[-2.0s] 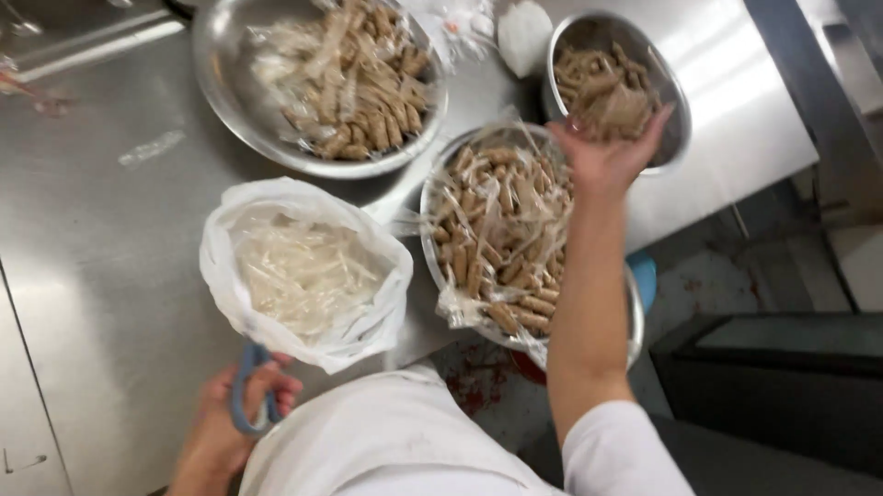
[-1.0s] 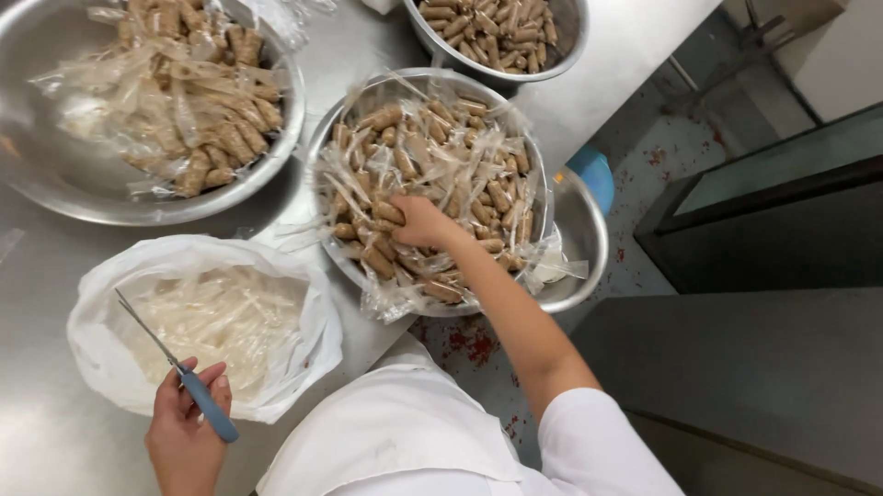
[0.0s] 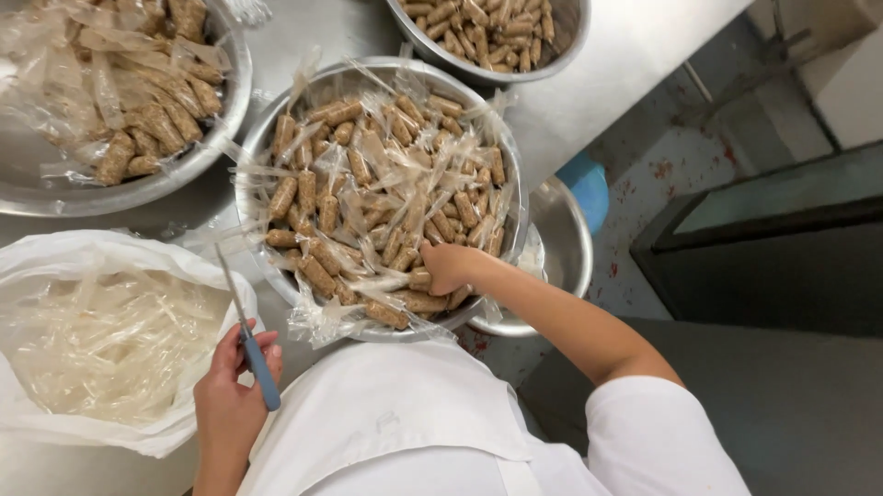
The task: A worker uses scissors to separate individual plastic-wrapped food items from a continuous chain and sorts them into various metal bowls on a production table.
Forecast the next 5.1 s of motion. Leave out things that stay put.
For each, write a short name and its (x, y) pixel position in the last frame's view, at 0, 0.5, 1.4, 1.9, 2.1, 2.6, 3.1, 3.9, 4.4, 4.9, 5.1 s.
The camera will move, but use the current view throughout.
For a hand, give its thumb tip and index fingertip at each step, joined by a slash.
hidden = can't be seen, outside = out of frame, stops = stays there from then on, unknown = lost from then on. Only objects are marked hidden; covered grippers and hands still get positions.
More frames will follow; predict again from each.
blue-handled scissors: (248, 335) (280, 335) (196, 428) (144, 434) (126, 447) (114, 470) (108, 452) (85, 471) (71, 486) (100, 454) (92, 452)
bunch of wrapped brown rolls: (422, 276) (448, 216) (370, 200) (179, 300) (156, 322) (133, 331) (140, 347) (148, 365) (106, 268) (132, 276) (121, 292)
left hand: (274, 352)/(253, 324) (298, 356)/(274, 323) (222, 440)/(220, 403) (167, 474)/(154, 471) (143, 485)/(140, 485) outside (122, 489)/(115, 495) outside outside (123, 469)/(145, 475) (116, 469)/(141, 470)
right hand: (437, 292)/(423, 249) (445, 238)/(455, 209) (349, 223)/(369, 167) (178, 333)/(162, 294) (163, 354)/(144, 314) (140, 370)/(118, 330) (152, 379)/(133, 347) (167, 379)/(145, 356) (86, 265)/(91, 241) (108, 261)/(126, 250) (94, 278)/(114, 268)

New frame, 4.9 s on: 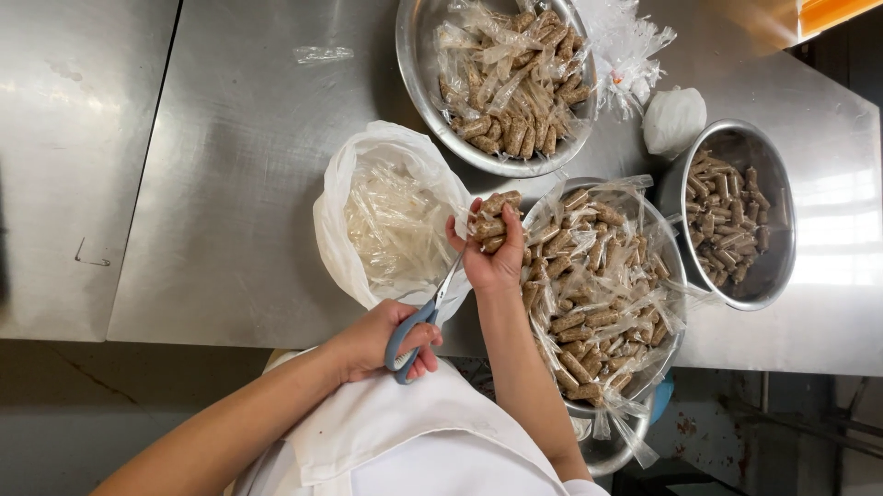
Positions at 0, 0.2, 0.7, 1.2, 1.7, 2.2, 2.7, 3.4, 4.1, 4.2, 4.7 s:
blue-handled scissors: (429, 311) (429, 306) (419, 310) (415, 301) (413, 306) (409, 308) (420, 308) (409, 299) (419, 288) (439, 290) (482, 302)
bunch of wrapped brown rolls: (493, 220) (486, 226) (492, 226) (478, 238) (478, 240) (476, 240) (486, 248) (521, 250) hidden hidden hidden
left hand: (442, 333)/(438, 346) (441, 330)/(438, 341) (430, 333)/(429, 348) (428, 321)/(427, 334) (423, 326)/(422, 340) (420, 328)/(418, 341) (430, 328)/(432, 345) (422, 317)/(423, 332) (421, 305)/(421, 331) (444, 308)/(444, 324) (490, 319)/(487, 330)
right hand: (504, 207)/(498, 203) (497, 211)/(488, 208) (493, 210)/(494, 213) (474, 222)/(477, 223) (473, 228)/(487, 230) (474, 234)/(481, 229) (478, 241)/(506, 237) (537, 242)/(537, 239) (580, 372)/(577, 360) (566, 373)/(571, 356) (649, 363)/(669, 347)

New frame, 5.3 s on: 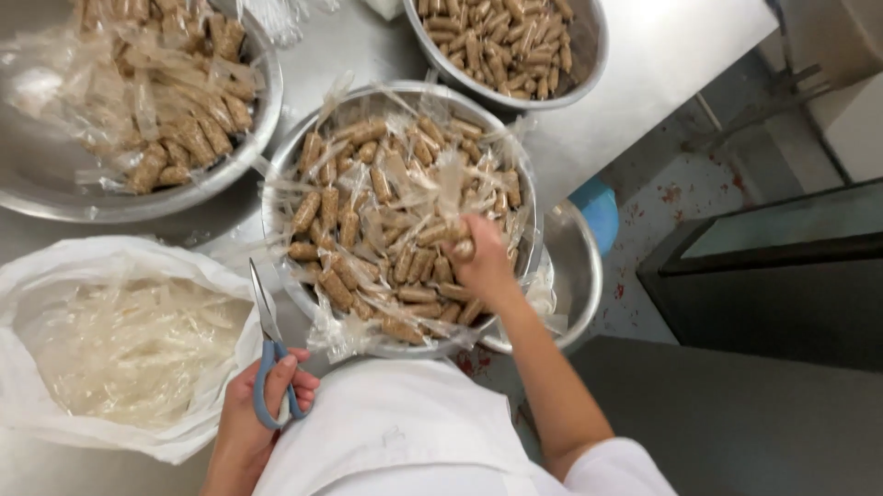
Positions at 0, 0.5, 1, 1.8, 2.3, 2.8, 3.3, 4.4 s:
blue-handled scissors: (272, 347) (256, 353) (278, 329) (266, 330) (262, 330) (155, 418) (137, 458) (102, 492)
bunch of wrapped brown rolls: (459, 240) (441, 234) (425, 244) (408, 249) (373, 206) (345, 179) (182, 311) (145, 366)
left hand: (292, 356)/(308, 357) (277, 362)/(294, 364) (298, 336)/(312, 341) (287, 335)/(301, 339) (286, 334)/(300, 341) (186, 442)/(194, 418) (160, 494)/(158, 495) outside
right hand: (443, 246)/(449, 230) (453, 257)/(424, 235) (441, 262)/(403, 237) (415, 263)/(399, 246) (388, 226)/(366, 199) (330, 208)/(342, 179) (201, 350)/(178, 312) (156, 407)/(150, 372)

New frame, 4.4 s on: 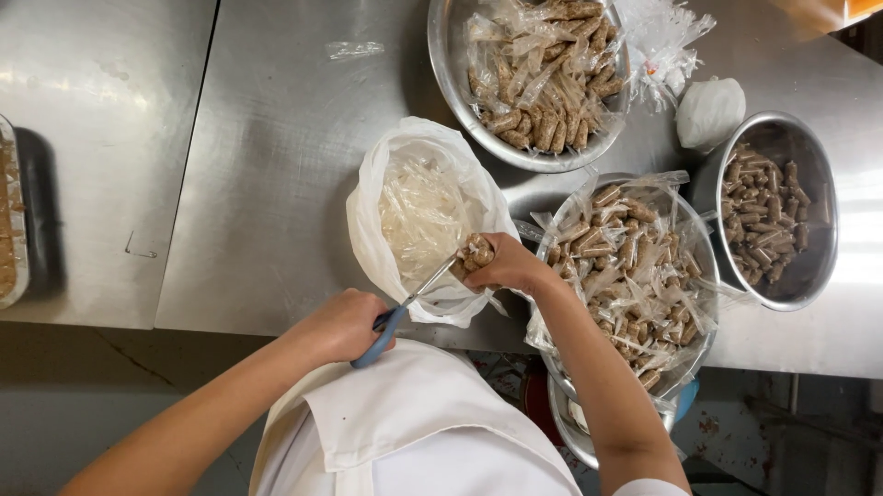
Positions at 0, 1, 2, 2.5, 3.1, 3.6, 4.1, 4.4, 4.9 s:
blue-handled scissors: (400, 310) (400, 311) (470, 314) (469, 302) (461, 315) (456, 309) (457, 305) (439, 298) (371, 176)
bunch of wrapped brown rolls: (473, 256) (461, 258) (530, 201) (521, 215) (522, 220) (520, 228) (524, 235) (593, 245) hidden
left hand: (395, 340)/(374, 345) (400, 337)/(394, 344) (481, 342)/(479, 353) (478, 329)/(478, 340) (467, 340)/(472, 355) (466, 336)/(468, 347) (467, 335)/(469, 344) (445, 321)/(445, 330) (382, 206)/(353, 175)
right hand: (463, 287)/(463, 260) (469, 277)/(469, 259) (538, 187)/(525, 182) (533, 200)/(518, 196) (529, 208)/(517, 197) (528, 217)/(515, 208) (524, 223)/(523, 215) (629, 223)/(618, 227) (538, 207)/(537, 183)

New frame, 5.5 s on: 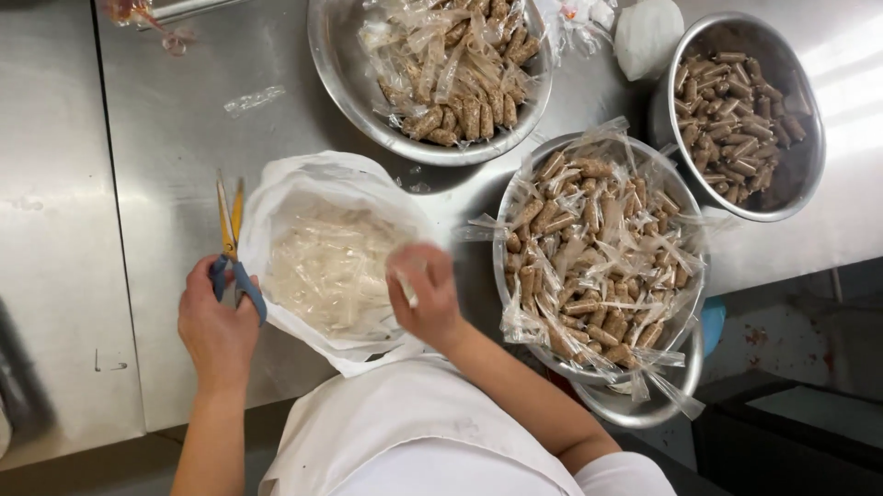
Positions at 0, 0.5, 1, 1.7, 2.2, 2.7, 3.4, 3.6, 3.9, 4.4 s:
blue-handled scissors: (230, 256) (337, 183) (390, 262) (437, 301) (479, 302) (503, 306) (420, 348) (380, 352) (348, 362) (344, 352)
bunch of wrapped brown rolls: hidden hidden hidden (591, 307) (616, 331) (631, 293) (494, 253) (437, 259) (405, 258) (397, 267)
left hand: (254, 280)/(220, 259) (340, 222)/(330, 180) (390, 290)/(387, 255) (432, 326)/(432, 288) (471, 328)/(474, 292) (498, 334)/(499, 294) (432, 388)/(411, 371) (390, 389)/(372, 380) (359, 399)/(347, 402) (350, 388)/(345, 389)
right hand: (384, 278)/(384, 258) (461, 288)/(453, 281) (532, 283)/(536, 269) (605, 316)/(588, 300) (634, 354)/(622, 335) (628, 311)/(638, 286) (481, 286)/(483, 260) (437, 290)/(429, 261) (421, 280)/(407, 256) (411, 290)/(403, 268)

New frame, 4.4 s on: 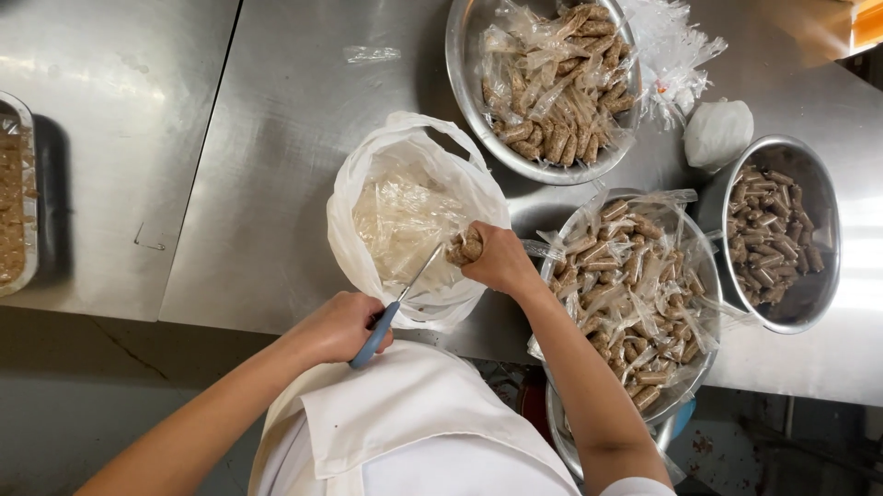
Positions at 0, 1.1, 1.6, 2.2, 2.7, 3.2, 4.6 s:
blue-handled scissors: (393, 307) (390, 305) (444, 320) (448, 304) (438, 302) (441, 307) (450, 305)
bunch of wrapped brown rolls: (464, 248) (444, 258) (506, 198) (507, 213) (504, 217) (504, 225) hidden
left hand: (390, 342)/(381, 342) (396, 330)/(394, 340) (450, 349)/(452, 361) (456, 328)/(459, 342) (450, 327)/(452, 339) (450, 337)/(453, 345) (459, 323)/(460, 333)
right hand: (471, 272)/(467, 251) (463, 274)/(456, 260) (502, 187)/(497, 181) (510, 200)/(504, 188) (507, 206)/(501, 194) (503, 213)/(498, 204) (609, 358)/(632, 366)

